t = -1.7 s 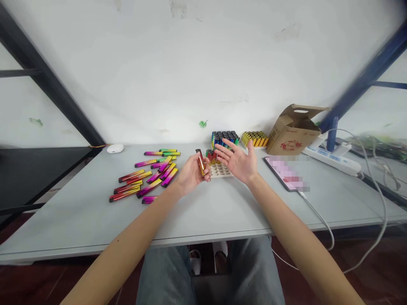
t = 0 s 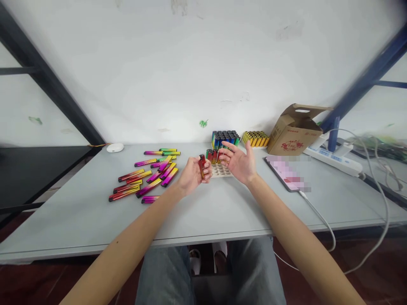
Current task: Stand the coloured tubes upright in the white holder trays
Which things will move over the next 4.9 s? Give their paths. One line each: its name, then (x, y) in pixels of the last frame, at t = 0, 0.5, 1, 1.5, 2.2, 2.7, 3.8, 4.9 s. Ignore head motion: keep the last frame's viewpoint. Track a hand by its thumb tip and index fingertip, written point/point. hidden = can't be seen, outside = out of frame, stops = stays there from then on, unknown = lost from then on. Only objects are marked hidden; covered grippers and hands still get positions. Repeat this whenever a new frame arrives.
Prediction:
red and gold tube lighter: (202, 167) (204, 169) (204, 166) (206, 164) (217, 155) (214, 159) (214, 159) (208, 157)
left hand: (202, 159)/(204, 167) (204, 160)/(207, 169) (207, 164)/(209, 164) (213, 161)/(215, 162) (213, 163)/(212, 159) (205, 164)/(207, 158) (205, 167)/(203, 151) (183, 164)/(184, 160)
right hand: (248, 139)/(224, 143) (247, 139)/(224, 143) (238, 141)/(224, 147) (231, 146)/(222, 150) (223, 152)/(222, 152) (218, 159)/(217, 155) (220, 158)/(217, 153) (224, 174)/(227, 145)

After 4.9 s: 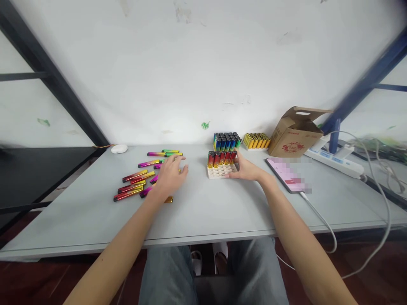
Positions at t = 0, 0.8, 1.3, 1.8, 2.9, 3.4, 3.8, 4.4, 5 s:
red and gold tube lighter: (135, 175) (137, 172) (163, 145) (183, 156) (193, 164) (193, 166) (193, 165) (203, 167) (209, 171)
white holder tray: (221, 170) (216, 170) stops
left hand: (185, 165)/(186, 161) (141, 178)/(137, 174) (161, 143)/(155, 139) (182, 142)/(184, 150) (196, 156)/(195, 164) (195, 156)/(196, 164) (193, 154)/(197, 163) (207, 162)/(209, 163) (216, 174)/(218, 170)
right hand: (225, 176)/(229, 147) (217, 177)/(220, 157) (219, 167)/(221, 159) (221, 164)/(221, 159) (222, 163)/(220, 158) (222, 162)/(220, 156) (223, 162)/(220, 156) (228, 155)/(223, 155) (214, 165)/(212, 164)

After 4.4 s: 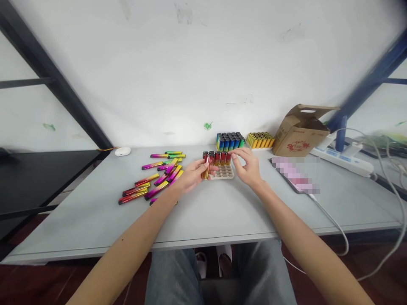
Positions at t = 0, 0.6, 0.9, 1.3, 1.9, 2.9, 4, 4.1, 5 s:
red and gold tube lighter: (207, 168) (214, 172) (213, 172) (222, 158) (218, 160) (218, 160) hidden hidden hidden
red and gold tube lighter: (147, 180) (147, 180) (147, 180) (147, 180) (147, 180) (149, 179) (219, 160) (217, 160) (206, 175)
left hand: (211, 163)/(214, 164) (221, 175)/(223, 171) (221, 174)/(223, 174) (211, 163)/(212, 161) (184, 156)/(185, 156) (158, 178)/(154, 175) (217, 163)/(213, 162) (220, 170)/(218, 165) (206, 158)/(206, 177)
right hand: (233, 155)/(227, 155) (219, 166)/(216, 165) (217, 168)/(217, 166) (227, 154)/(228, 153) (222, 162)/(223, 158) (229, 159)/(227, 151) (219, 164)/(218, 163) (219, 164)/(220, 165) (228, 156)/(225, 153)

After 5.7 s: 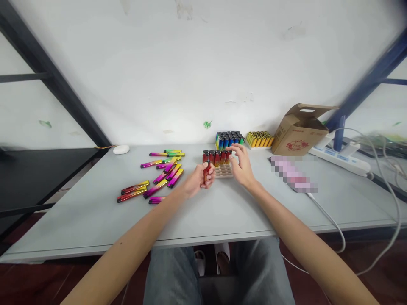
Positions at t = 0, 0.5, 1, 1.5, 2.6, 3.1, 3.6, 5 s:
red and gold tube lighter: (206, 175) (207, 173) (209, 173) (214, 172) (222, 158) stops
left hand: (211, 164)/(209, 173) (211, 163)/(210, 173) (209, 163)/(214, 172) (223, 175)/(226, 174) (214, 164)/(214, 165) (215, 165)/(215, 166) (214, 167)/(215, 168) (211, 169)/(215, 171)
right hand: (230, 156)/(226, 150) (231, 156)/(226, 150) (230, 154)/(226, 150) (221, 163)/(218, 163) (227, 157)/(226, 152) (226, 157)/(225, 153) (226, 159)/(224, 155) (227, 160)/(224, 151)

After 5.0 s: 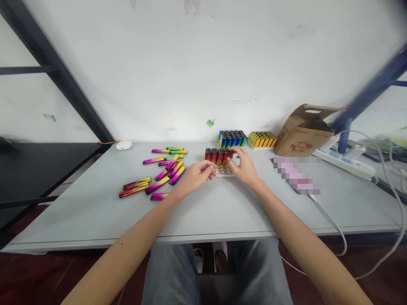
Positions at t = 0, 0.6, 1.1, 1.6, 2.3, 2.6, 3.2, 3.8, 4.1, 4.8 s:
red and gold tube lighter: (137, 183) (137, 183) (137, 183) (140, 177) (192, 146) (194, 156) (191, 157) (192, 162) stops
red and gold tube lighter: (134, 191) (134, 191) hidden hidden (188, 153) (187, 157) (186, 163) (211, 163) (212, 155) (200, 156)
left hand: (213, 167)/(217, 170) (195, 167)/(199, 159) (138, 188)/(147, 179) (144, 179)/(143, 175) (190, 152)/(190, 145) (190, 161)/(192, 154) (187, 161)/(190, 154) (200, 164)/(211, 161) (204, 163)/(202, 145) (203, 156)/(207, 156)
right hand: (229, 159)/(227, 150) (229, 160)/(227, 150) (229, 160)/(227, 149) (229, 160)/(227, 150) (230, 157)/(227, 149) (229, 157)/(227, 149) (228, 158)/(227, 149) (217, 168)/(213, 165) (221, 159)/(217, 159) (231, 151)/(226, 157)

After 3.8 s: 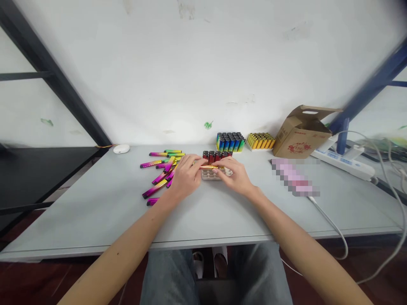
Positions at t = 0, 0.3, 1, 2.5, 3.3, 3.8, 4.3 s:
red and gold tube lighter: (207, 167) (208, 159) (195, 161) (191, 167) (199, 172) stops
left hand: (197, 168)/(208, 164) (201, 167)/(199, 149) (200, 159)/(205, 159) (195, 154)/(195, 169) (201, 163)/(201, 170) stops
right hand: (215, 172)/(211, 168) (218, 162)/(215, 162) (229, 154)/(224, 160) (234, 154)/(228, 151) (232, 155)/(227, 151) stops

